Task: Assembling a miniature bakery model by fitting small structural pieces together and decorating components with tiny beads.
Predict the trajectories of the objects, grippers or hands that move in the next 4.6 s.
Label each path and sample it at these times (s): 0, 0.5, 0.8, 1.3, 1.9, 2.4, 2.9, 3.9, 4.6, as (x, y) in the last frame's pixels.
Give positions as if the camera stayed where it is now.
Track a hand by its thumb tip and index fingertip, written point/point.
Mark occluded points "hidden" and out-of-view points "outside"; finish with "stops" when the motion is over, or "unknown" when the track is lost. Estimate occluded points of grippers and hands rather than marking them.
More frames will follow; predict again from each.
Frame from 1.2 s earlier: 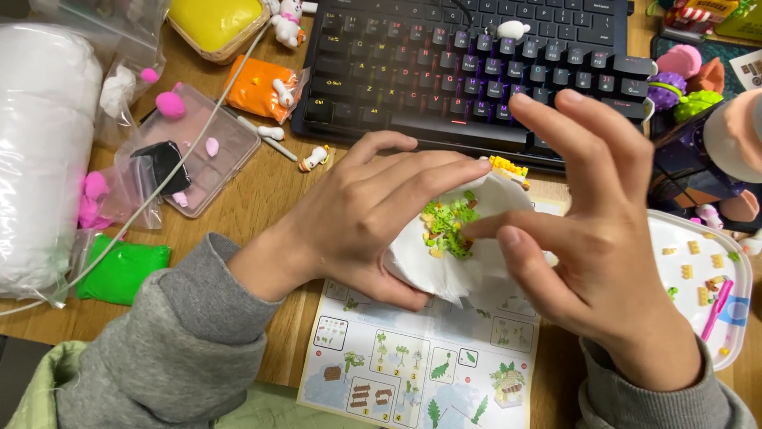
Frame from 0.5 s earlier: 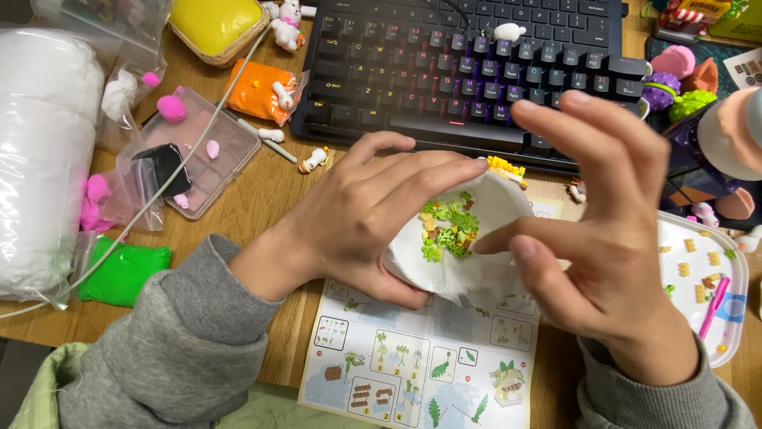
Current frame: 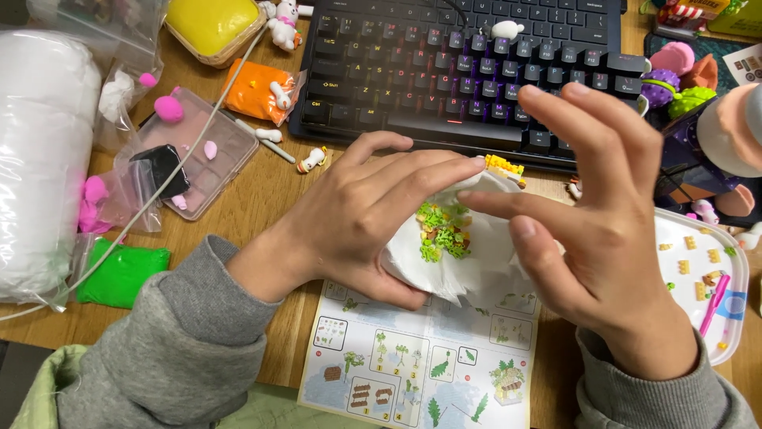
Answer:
white paper-lined bowl: (460, 236) (459, 235) (460, 235) (461, 238) (460, 236) (459, 235) (459, 235) (457, 235) (481, 279)
pile of tiny green and yellow model pieces: (444, 230) (445, 227) (444, 227) (447, 230) (445, 225) (445, 224) (446, 225) (442, 228) (469, 268)
left hand: (445, 302)/(472, 167) (445, 303)/(472, 168) (445, 301)/(472, 169) (444, 299)/(474, 170) (445, 300)/(473, 168) (443, 297)/(472, 166) (443, 298)/(471, 167) (443, 296)/(468, 165) (454, 344)/(501, 214)
right hand: (525, 217)/(464, 192) (535, 218)/(481, 223) (509, 230)/(459, 234) (497, 235)/(444, 236) (498, 234)/(460, 245) (485, 248)/(440, 222) (483, 251)/(439, 224) (516, 252)/(450, 207) (637, 238)/(530, 212)

